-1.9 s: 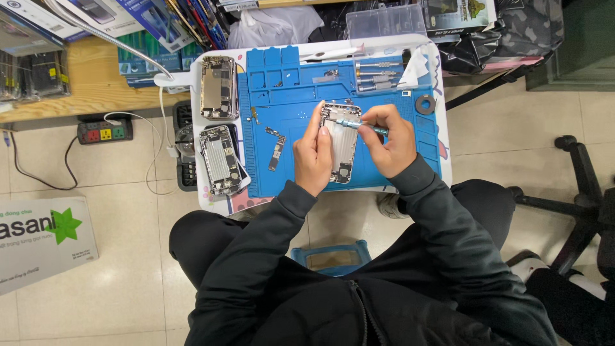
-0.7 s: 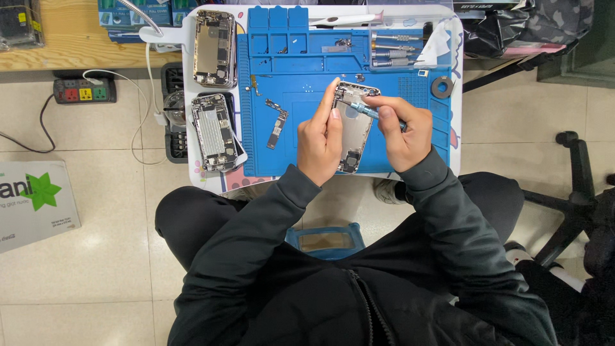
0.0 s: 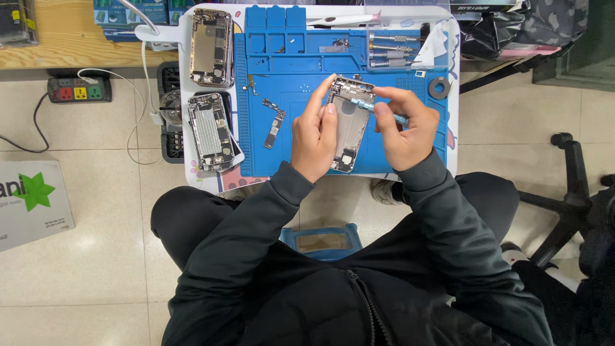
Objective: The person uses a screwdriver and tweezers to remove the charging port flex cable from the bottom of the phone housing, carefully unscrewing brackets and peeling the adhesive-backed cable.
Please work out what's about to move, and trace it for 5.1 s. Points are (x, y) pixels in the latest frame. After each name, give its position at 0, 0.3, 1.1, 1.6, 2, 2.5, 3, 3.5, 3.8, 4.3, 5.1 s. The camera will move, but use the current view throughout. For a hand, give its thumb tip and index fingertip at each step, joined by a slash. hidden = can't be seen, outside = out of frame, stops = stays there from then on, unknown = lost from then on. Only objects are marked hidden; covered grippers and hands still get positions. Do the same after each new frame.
silver phone housing: (349, 125) (348, 125) (355, 130) (356, 129) (356, 129) (354, 126) (353, 125) (354, 123) (361, 121) stops
blue precision screwdriver: (377, 110) (384, 108) (382, 114) (382, 114) (381, 114) (378, 111) (378, 109) (382, 109) (388, 105) (393, 104) (388, 110)
left hand: (327, 108)/(333, 77) (326, 108)/(332, 78) (333, 111)/(341, 83) (334, 111)/(341, 83) (333, 111)/(342, 81) (338, 109)/(337, 79) (331, 108)/(338, 78) (327, 122)/(329, 106) (336, 117)/(340, 96) (336, 119)/(343, 96) (332, 119)/(337, 96)
right hand: (380, 103)/(373, 91) (392, 99)/(384, 89) (376, 111)/(379, 110) (375, 109)/(378, 109) (375, 108)/(379, 107) (376, 108)/(374, 104) (378, 105)/(379, 105) (382, 104)/(384, 105) (391, 100)/(391, 101) (395, 101)/(407, 86) (394, 107)/(401, 100)

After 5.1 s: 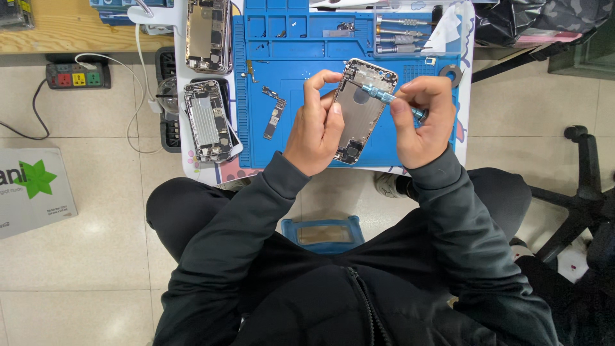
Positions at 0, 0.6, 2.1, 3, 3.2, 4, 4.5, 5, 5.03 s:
silver phone housing: (362, 111) (362, 114) (366, 124) (356, 111) (342, 104) (348, 109) (341, 108) (329, 117) (328, 117)
blue precision screwdriver: (393, 100) (392, 102) (397, 107) (416, 97) (424, 85) hidden hidden (411, 92) (411, 92)
left hand: (332, 109)/(338, 85) (329, 108)/(338, 80) (340, 117)/(348, 89) (328, 107)/(332, 78) (323, 95)/(323, 71) (329, 101)/(331, 77) (324, 102)/(330, 83) (314, 109)/(315, 93) (314, 109)/(315, 93)
right hand: (400, 97)/(407, 89) (401, 97)/(403, 92) (412, 90)/(392, 86) (411, 89)/(408, 83) (421, 87)/(419, 69) (405, 93)/(401, 79) stops

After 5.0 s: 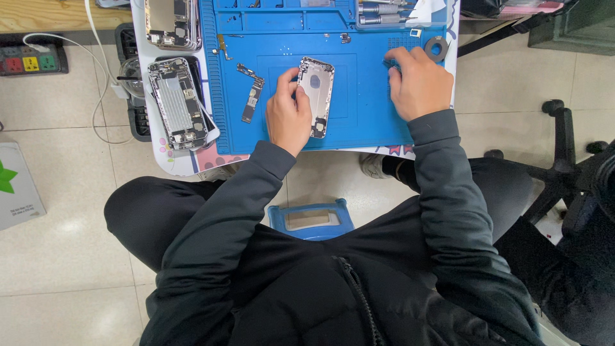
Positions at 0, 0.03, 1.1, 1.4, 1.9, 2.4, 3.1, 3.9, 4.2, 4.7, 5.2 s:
blue precision screwdriver: (399, 68) (399, 68) (429, 70) (421, 47) (407, 51) (420, 50) (410, 50) (385, 76) (402, 67) (409, 71) (408, 71)
left hand: (297, 89)/(297, 71) (297, 89)/(297, 72) (301, 92)/(298, 85) (300, 93)/(297, 85) (306, 103)/(289, 73) (308, 94)/(297, 78) (323, 86)/(313, 67) (335, 75)/(342, 69) (340, 81)/(345, 74) (348, 84)/(355, 83) (349, 87)/(356, 85)
right hand: (392, 69)/(388, 58) (391, 70)/(387, 59) (406, 66)/(410, 55) (403, 39)/(409, 34) (391, 50)/(394, 41) (411, 48)/(409, 40) (392, 50)/(391, 45) (378, 77)/(376, 60) (391, 64)/(396, 59) (400, 59)/(394, 72) (395, 62)/(390, 74)

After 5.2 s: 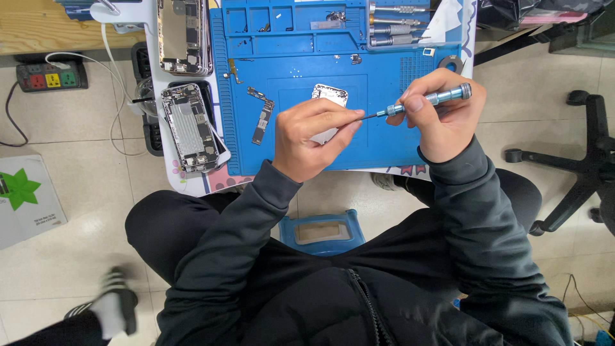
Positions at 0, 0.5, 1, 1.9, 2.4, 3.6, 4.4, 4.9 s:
silver phone housing: (325, 122) (325, 122) (325, 122) (325, 122) (325, 122) (349, 127) (350, 133) (350, 133)
blue precision screwdriver: (420, 101) (420, 101) (421, 96) (356, 124) (336, 123) (390, 123) (367, 139) (368, 138)
left hand: (358, 118)/(365, 117) (359, 118)/(366, 117) (355, 120)/(354, 95) (306, 122)/(304, 120) (305, 122)/(305, 121) (331, 123)/(339, 114) (330, 123)/(342, 123) (331, 123)/(343, 123)
right hand: (407, 92)/(401, 102) (406, 91)/(402, 101) (413, 85)/(407, 93) (359, 121)/(354, 122) (334, 119)/(332, 117) (387, 117)/(393, 116) (359, 131)/(369, 136) (359, 132)/(367, 137)

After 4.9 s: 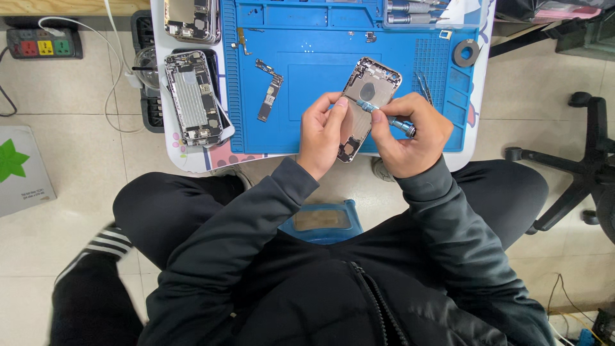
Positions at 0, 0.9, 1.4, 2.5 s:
silver phone housing: (364, 110) (364, 110) (364, 108) (357, 97)
left hand: (343, 100)/(355, 101) (335, 98)/(348, 108) (334, 97)/(350, 96) (332, 100)/(330, 78)

